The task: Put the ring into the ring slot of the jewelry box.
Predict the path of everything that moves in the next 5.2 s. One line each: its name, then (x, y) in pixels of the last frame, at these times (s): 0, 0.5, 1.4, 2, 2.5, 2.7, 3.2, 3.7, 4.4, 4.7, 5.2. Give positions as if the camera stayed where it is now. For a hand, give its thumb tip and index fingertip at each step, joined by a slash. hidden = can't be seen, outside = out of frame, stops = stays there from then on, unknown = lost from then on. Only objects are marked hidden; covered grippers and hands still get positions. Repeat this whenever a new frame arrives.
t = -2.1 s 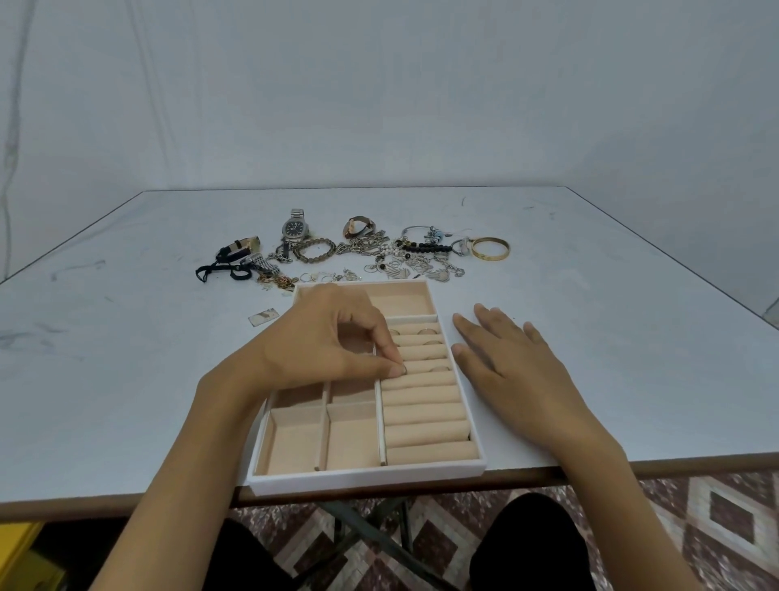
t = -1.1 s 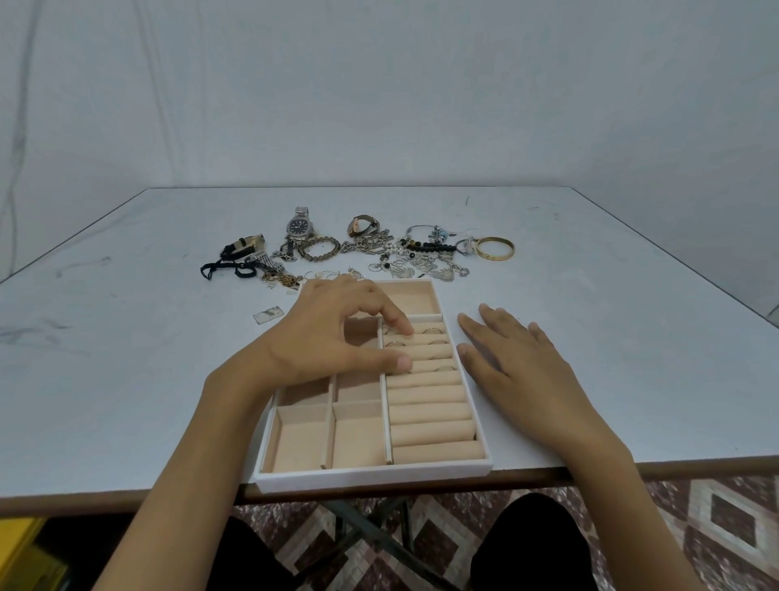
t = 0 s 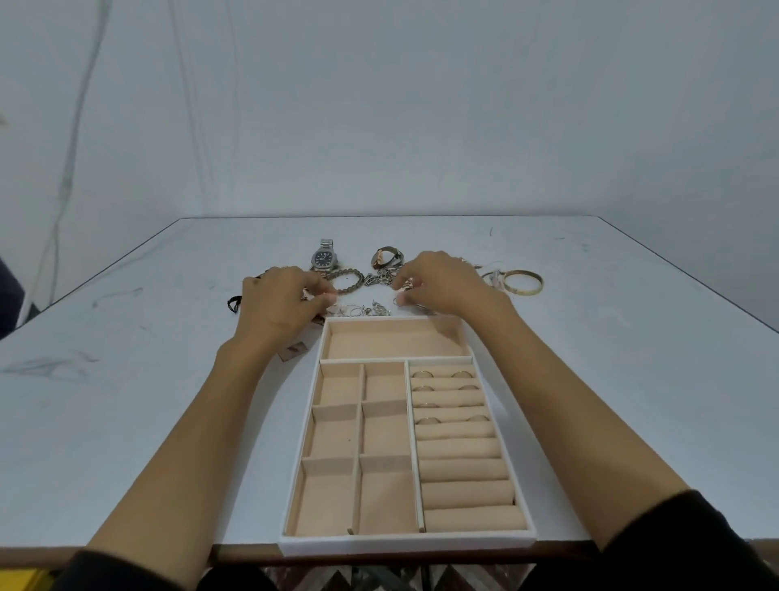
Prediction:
thin metal ring: hidden hidden hidden (405, 301) (404, 299) (395, 276) (406, 251) (434, 280) (478, 428) (478, 433) (482, 435)
thin metal ring: hidden hidden hidden (337, 304) (337, 301) (337, 291) (359, 279) (411, 315) (410, 361) (402, 357) (401, 359)
left hand: (336, 287)/(335, 288) (340, 298)/(339, 292) (343, 300)/(329, 298) (332, 294)/(328, 296) (336, 292)/(330, 293) (341, 284)/(332, 287) (355, 284)/(352, 279) (407, 321)/(409, 311) (409, 372)/(417, 356) (405, 362)/(413, 350) (406, 363)/(415, 351)
right hand: (397, 297)/(393, 283) (401, 301)/(405, 295) (432, 285)/(418, 289) (410, 308)/(421, 307) (414, 304)/(406, 300) (401, 289)/(399, 276) (410, 249)/(412, 241) (442, 282)/(439, 274) (472, 422)/(474, 420) (472, 430)/(473, 431) (476, 416)/(469, 413)

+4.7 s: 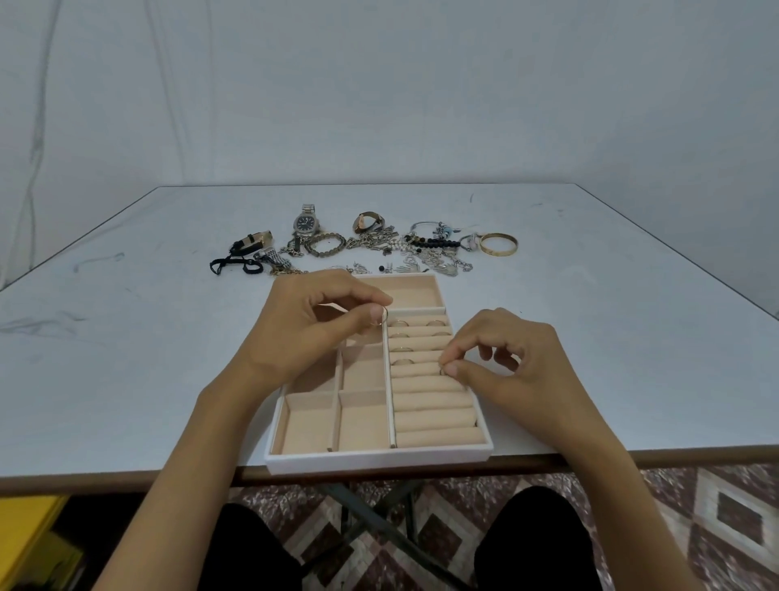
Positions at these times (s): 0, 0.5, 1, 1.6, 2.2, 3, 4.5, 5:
thin metal ring: (382, 314) (382, 317) (385, 319) (409, 357) (408, 371) (409, 373) stops
left hand: (381, 309)/(388, 298) (382, 310)/(390, 299) (384, 314)/(390, 301) (413, 354)/(414, 342) (425, 363)/(430, 352) (416, 368)/(420, 370) (317, 269)/(329, 265) (320, 267)/(330, 263)
right hand: (442, 369)/(441, 367) (446, 357)/(439, 352) (482, 315)/(462, 299) (466, 334)/(467, 299) (466, 336)/(467, 300) (465, 335)/(466, 300) (414, 237)/(395, 242) (364, 269)/(362, 262)

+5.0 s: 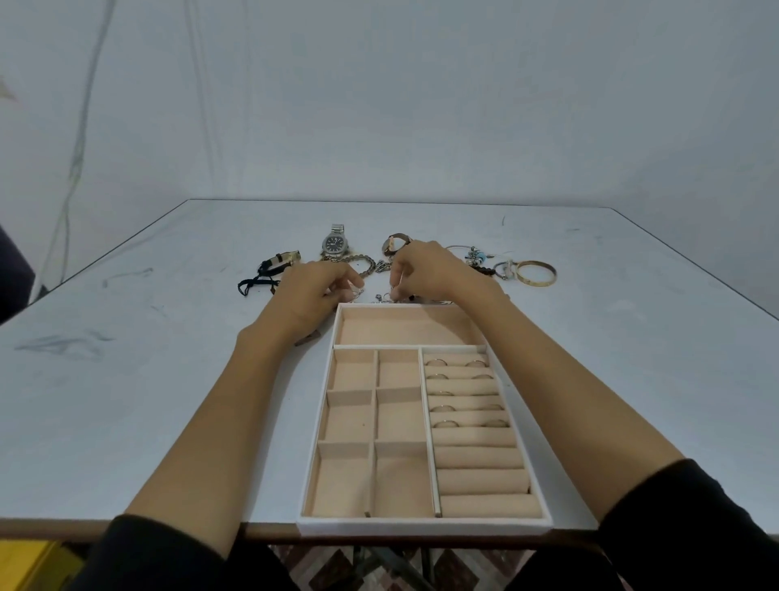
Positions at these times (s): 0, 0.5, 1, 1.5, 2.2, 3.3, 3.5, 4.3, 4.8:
thin metal ring: hidden hidden hidden hidden (404, 294) (426, 267) (447, 303) (508, 444) (503, 445)
thin metal ring: (358, 292) (357, 290) (360, 288) (358, 290) (360, 289) (395, 287) (407, 312) (396, 344) (393, 343)
left hand: (349, 291)/(359, 287) (347, 285)/(356, 276) (350, 286)/(353, 283) (359, 279)/(352, 279) (356, 295)/(354, 280) (391, 283)/(396, 275) (402, 307)/(407, 296) (386, 336)/(394, 325) (384, 335)/(393, 323)
right hand: (394, 296)/(393, 288) (414, 288)/(398, 283) (405, 287)/(396, 289) (414, 285)/(399, 289) (410, 293)/(400, 292) (429, 273)/(436, 266) (450, 307)/(450, 298) (510, 434)/(507, 428) (499, 436)/(495, 433)

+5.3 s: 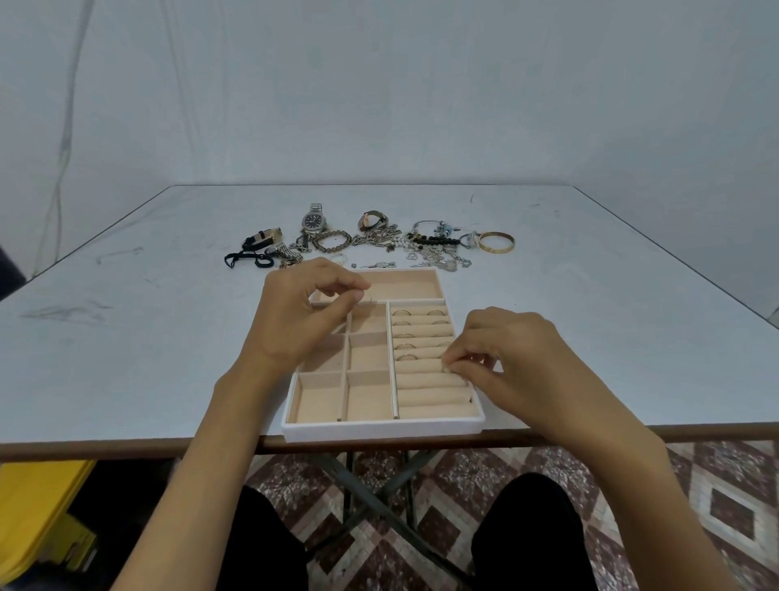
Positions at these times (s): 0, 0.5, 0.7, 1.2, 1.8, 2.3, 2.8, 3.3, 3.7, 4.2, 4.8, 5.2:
thin metal ring: (363, 296) (363, 296) (364, 296) (365, 300) (400, 348) (409, 366) (414, 367) (410, 367) stops
left hand: (355, 291)/(363, 280) (357, 292)/(365, 281) (357, 293)/(367, 282) (358, 297)/(368, 285) (398, 342)/(403, 332) (413, 358)/(420, 352) (418, 363)/(426, 360) (413, 353)/(427, 351) (395, 365)/(416, 372) (390, 358)/(418, 361) (379, 263)/(372, 275) (345, 243)/(356, 257)
right hand: (452, 366)/(445, 370) (459, 349)/(448, 340) (449, 359)/(444, 344) (479, 325)/(464, 316) (466, 334)/(468, 298) (465, 334)/(467, 300) (465, 335)/(467, 300) (465, 336)/(467, 301) (465, 336)/(466, 301) (465, 334)/(467, 299) (486, 334)/(464, 294) (448, 315)/(450, 303)

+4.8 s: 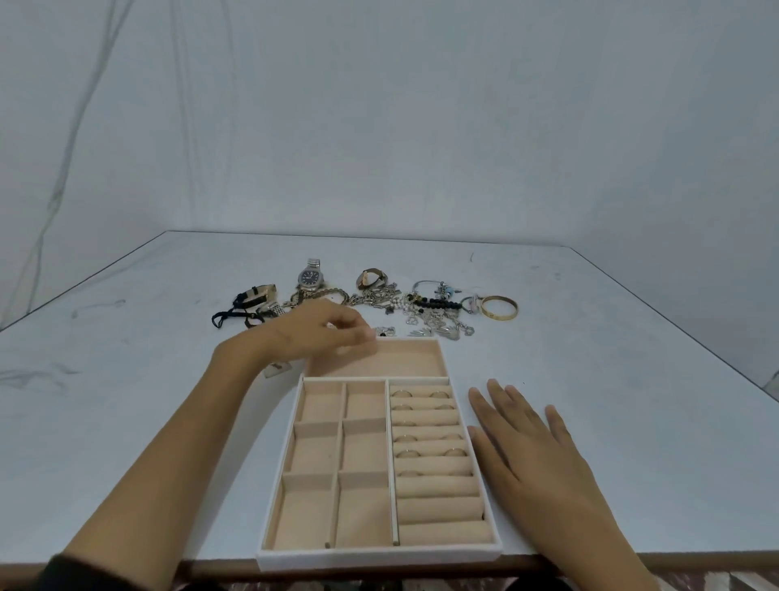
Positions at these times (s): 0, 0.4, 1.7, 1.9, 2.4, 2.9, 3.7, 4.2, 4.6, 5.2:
thin metal ring: hidden hidden hidden hidden (377, 322) (376, 323) (410, 355) (460, 468) (460, 490) (465, 491)
thin metal ring: (340, 329) (343, 325) (345, 323) (345, 322) (342, 320) (343, 320) (360, 334) (353, 353) stops
left hand: (379, 334)/(370, 342) (342, 307)/(353, 321) (341, 316)/(349, 309) (342, 317)/(352, 312) (343, 317)/(341, 310) (342, 318)/(342, 311) (359, 330)/(356, 322) (357, 350)/(352, 347) stops
right hand: (502, 439)/(470, 372) (456, 405)/(455, 381) (380, 307)/(376, 315) (383, 313)/(368, 318) (375, 322)/(365, 319) (375, 326)/(379, 316) (415, 353)/(417, 344) (464, 467)/(465, 462) (462, 482)/(462, 485) (461, 473)/(461, 463)

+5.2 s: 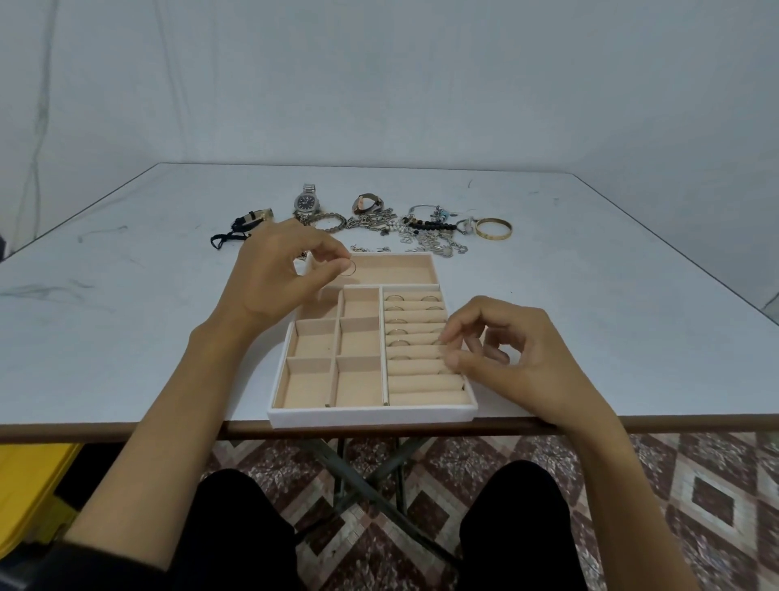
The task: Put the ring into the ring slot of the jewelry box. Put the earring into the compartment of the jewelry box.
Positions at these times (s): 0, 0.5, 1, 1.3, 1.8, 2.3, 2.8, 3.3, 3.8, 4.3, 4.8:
thin metal ring: (348, 268) (348, 269) (355, 265) (404, 354) (405, 370) (405, 372) stops
left hand: (351, 258)/(347, 257) (349, 262)/(347, 260) (358, 259)/(354, 250) (410, 350)/(407, 336) (419, 364)/(411, 365) (416, 368)/(411, 366) (420, 369)/(415, 373) (408, 353)/(422, 336) (333, 218)/(344, 216) (366, 236)/(366, 243) (374, 221)/(373, 252)
right hand: (445, 356)/(445, 345) (444, 360)/(436, 348) (457, 318)/(461, 285) (458, 317)/(462, 284) (456, 317)/(461, 284) (456, 318)/(461, 284) (457, 318)/(461, 284) (455, 315)/(458, 282) (490, 285)/(461, 290) (436, 239)/(410, 255) (408, 239)/(377, 246)

